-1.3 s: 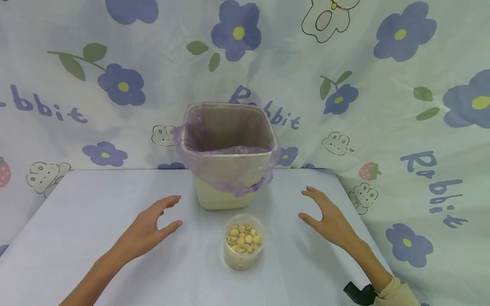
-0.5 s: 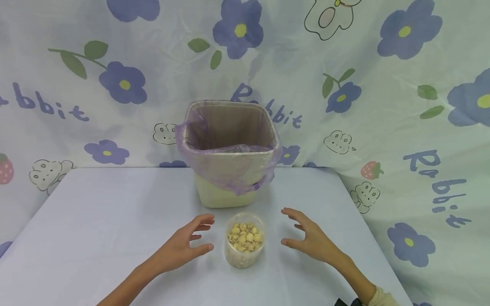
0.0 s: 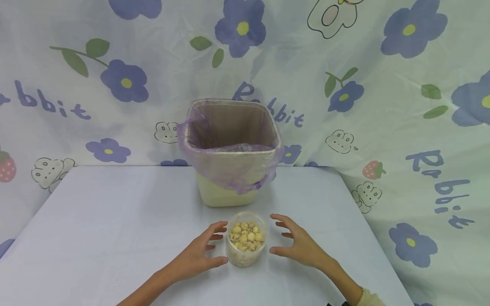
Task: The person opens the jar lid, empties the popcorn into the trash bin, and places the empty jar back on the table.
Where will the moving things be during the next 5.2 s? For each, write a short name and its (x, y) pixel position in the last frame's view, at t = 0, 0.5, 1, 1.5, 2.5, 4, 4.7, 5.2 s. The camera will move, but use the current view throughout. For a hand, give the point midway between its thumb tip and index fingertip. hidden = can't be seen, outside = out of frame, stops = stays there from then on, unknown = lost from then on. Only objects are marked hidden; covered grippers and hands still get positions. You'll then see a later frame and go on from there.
clear plastic jar: (246, 242) (246, 242) (246, 241) (248, 241) (261, 225) (266, 216) (268, 219) (269, 229)
clear round jar lid: (247, 231) (248, 232) (248, 232) (250, 232) (263, 214) (269, 202) (272, 206) (273, 214)
yellow popcorn: (247, 240) (247, 239) (247, 239) (249, 239) (261, 223) (267, 213) (269, 215) (271, 224)
left hand: (220, 242) (225, 242) (227, 242) (229, 241) (242, 223) (257, 202) (260, 207) (263, 215)
right hand: (263, 234) (253, 239) (248, 241) (249, 240) (260, 224) (260, 208) (261, 214) (264, 221)

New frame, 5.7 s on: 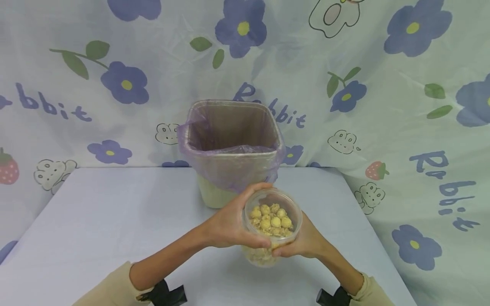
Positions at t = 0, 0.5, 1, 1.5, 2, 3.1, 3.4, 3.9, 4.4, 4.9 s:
clear plastic jar: (269, 230) (271, 228) (273, 238) (273, 222) (272, 232) (271, 235) (272, 229) (276, 220) (274, 223) (274, 233)
clear round jar lid: (273, 214) (275, 213) (277, 225) (275, 210) (276, 220) (275, 222) (276, 217) (280, 207) (276, 211) (279, 220)
yellow popcorn: (270, 224) (272, 222) (274, 233) (273, 218) (272, 227) (271, 231) (272, 225) (277, 216) (274, 218) (274, 229)
left hand: (264, 214) (266, 214) (269, 226) (267, 212) (260, 212) (264, 221) (265, 216) (266, 208) (267, 210) (265, 217)
right hand: (263, 221) (263, 220) (266, 233) (265, 219) (265, 228) (265, 231) (264, 224) (266, 217) (265, 221) (268, 226)

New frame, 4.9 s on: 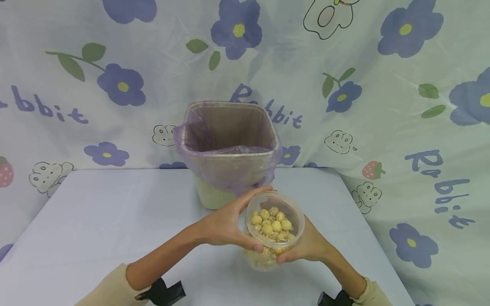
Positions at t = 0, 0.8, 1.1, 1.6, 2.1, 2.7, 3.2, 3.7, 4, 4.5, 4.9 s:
clear plastic jar: (271, 233) (272, 228) (273, 224) (272, 226) (273, 225) (272, 225) (272, 225) (272, 225) (274, 225) (277, 225) (281, 225)
clear round jar lid: (275, 219) (276, 214) (276, 212) (275, 213) (276, 212) (276, 212) (275, 209) (247, 195) (199, 195) (154, 215) (151, 225)
yellow popcorn: (271, 229) (272, 225) (272, 222) (272, 223) (273, 222) (272, 222) (271, 221) (272, 223) (274, 223) (276, 224) (281, 223)
left hand: (261, 216) (263, 211) (262, 211) (261, 210) (262, 211) (261, 211) (263, 209) (233, 195) (185, 196) (143, 212) (135, 220)

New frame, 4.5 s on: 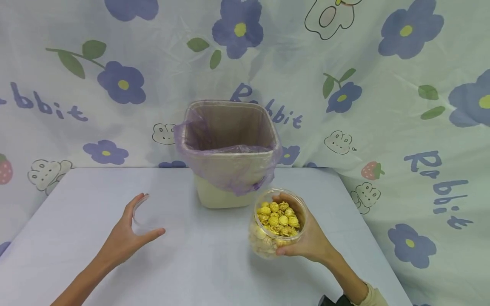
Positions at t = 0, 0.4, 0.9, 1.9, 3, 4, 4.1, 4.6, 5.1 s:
clear plastic jar: (277, 224) (281, 224) (285, 220) (302, 206) (321, 173) (317, 113) (314, 110) (299, 102) (290, 102)
clear round jar lid: (154, 213) (150, 224) (148, 225) (143, 230) stops
yellow popcorn: (276, 224) (281, 222) (285, 219) (301, 206) (321, 173) (319, 116) (316, 113) (302, 107) (292, 106)
left hand: (143, 210) (134, 219) (132, 227) (143, 151) (194, 121) stops
right hand: (270, 222) (273, 222) (278, 219) (294, 205) (315, 171) (314, 116) (310, 113) (295, 106) (286, 104)

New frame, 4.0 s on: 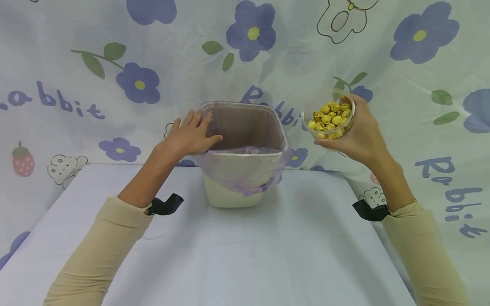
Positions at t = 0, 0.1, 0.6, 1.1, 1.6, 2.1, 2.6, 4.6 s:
clear plastic jar: (328, 116) (324, 112) (310, 105) (301, 105) (291, 108) (289, 110) stops
yellow popcorn: (330, 119) (327, 116) (313, 110) (302, 109) (290, 113) (285, 115) (284, 114) (278, 114)
right hand: (324, 119) (321, 115) (305, 108) (296, 106) (285, 109) (282, 110) (280, 110) (273, 109)

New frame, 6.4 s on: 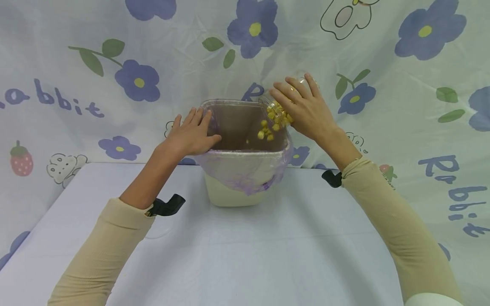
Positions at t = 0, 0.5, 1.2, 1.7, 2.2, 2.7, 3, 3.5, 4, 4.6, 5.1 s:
clear plastic jar: (287, 100) (290, 99) (282, 96) (281, 99) (294, 102) (303, 103) (325, 117) (338, 136) (338, 159) (338, 191) (340, 202)
right hand: (274, 102) (274, 101) (269, 103) (268, 108) (282, 101) (300, 105) (322, 112) (336, 129) (336, 153) (337, 185) (342, 202)

